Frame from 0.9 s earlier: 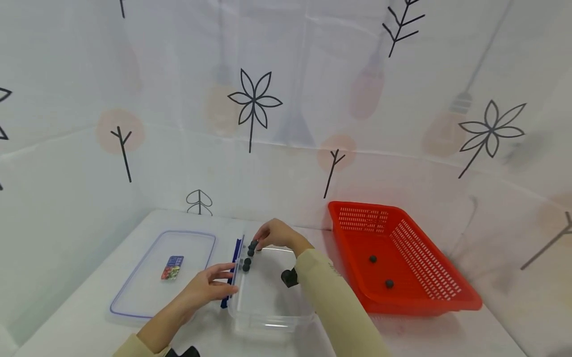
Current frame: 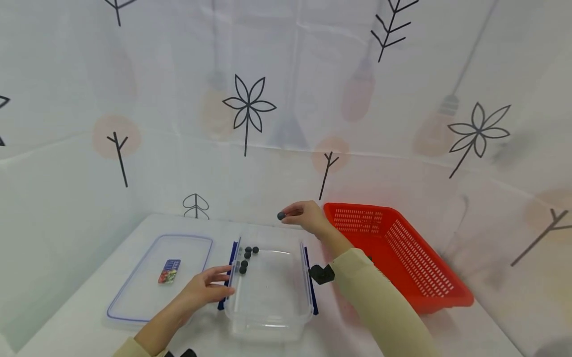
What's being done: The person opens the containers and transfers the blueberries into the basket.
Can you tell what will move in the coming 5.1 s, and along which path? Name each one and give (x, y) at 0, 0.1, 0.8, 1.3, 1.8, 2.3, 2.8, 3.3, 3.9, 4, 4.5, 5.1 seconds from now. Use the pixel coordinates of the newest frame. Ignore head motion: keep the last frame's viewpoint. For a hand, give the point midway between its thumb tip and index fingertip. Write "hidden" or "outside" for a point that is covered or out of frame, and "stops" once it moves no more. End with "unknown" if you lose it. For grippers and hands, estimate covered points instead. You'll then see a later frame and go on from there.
dark blueberry: (281, 215) (286, 216) (327, 220) (351, 229) (374, 230) (381, 237) (379, 244) (386, 279) (386, 279) hidden hidden hidden
right hand: (290, 218) (296, 218) (338, 224) (364, 232) (386, 234) (394, 244) (395, 250) (389, 239) (359, 225) (353, 224) (321, 225) (291, 229)

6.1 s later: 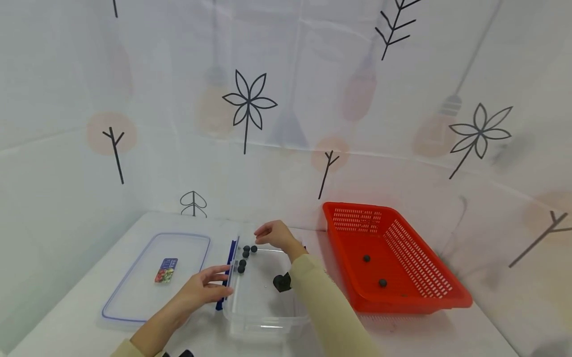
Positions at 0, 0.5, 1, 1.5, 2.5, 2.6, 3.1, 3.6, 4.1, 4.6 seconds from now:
dark blueberry: (254, 249) (254, 249) (254, 257) (248, 246) (277, 222) (282, 223) (318, 224) (353, 227) (373, 229) (377, 232)
right hand: (263, 239) (264, 248) (262, 258) (256, 248) (283, 223) (289, 224) (324, 226) (359, 229) (381, 230) (386, 234)

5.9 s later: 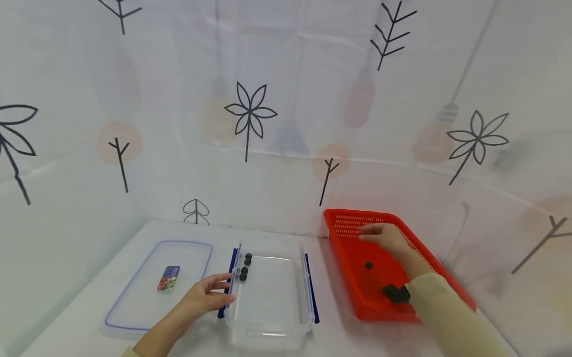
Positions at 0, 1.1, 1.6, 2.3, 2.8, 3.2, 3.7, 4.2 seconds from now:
right hand: (368, 234) (312, 240) (290, 242) (267, 242) (263, 242) (259, 247) (263, 256) (261, 263)

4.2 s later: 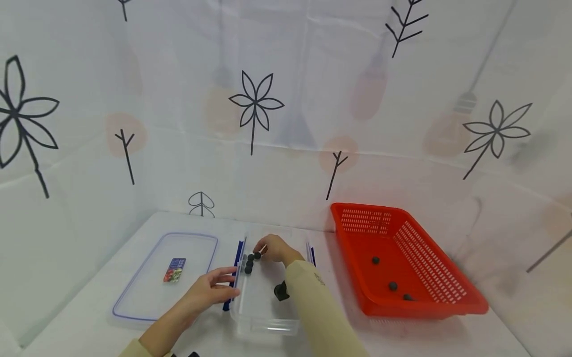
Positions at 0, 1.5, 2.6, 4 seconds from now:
dark blueberry: (257, 256) (285, 224) (370, 230) (386, 278)
right hand: (267, 258) (293, 224) (380, 230) (399, 254)

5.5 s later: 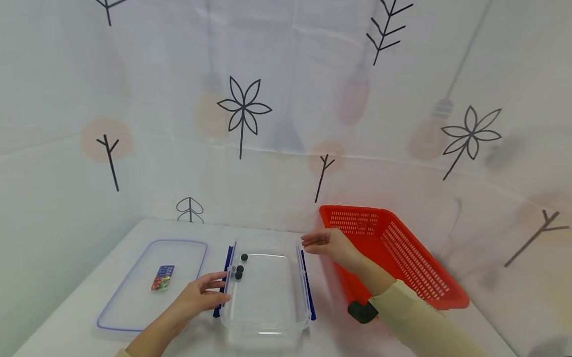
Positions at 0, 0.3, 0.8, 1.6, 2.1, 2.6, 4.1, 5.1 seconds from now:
dark blueberry: (244, 257) (244, 257) (244, 257) (244, 257) (244, 257) (244, 257) (244, 260) (249, 226)
right hand: (311, 245) (297, 246) (273, 247) (251, 244) (251, 241) (253, 250) (253, 262) (258, 230)

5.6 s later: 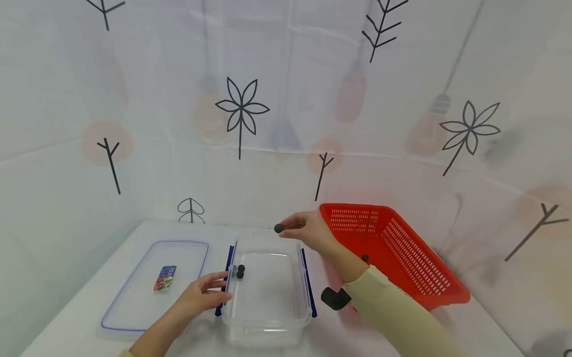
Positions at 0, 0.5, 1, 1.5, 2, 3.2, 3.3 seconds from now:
dark blueberry: (279, 228) (326, 230) (357, 231) (369, 230) (373, 248) (375, 261) (375, 261)
right hand: (288, 230) (335, 234) (366, 234) (379, 233) (386, 251) (355, 232) (350, 231)

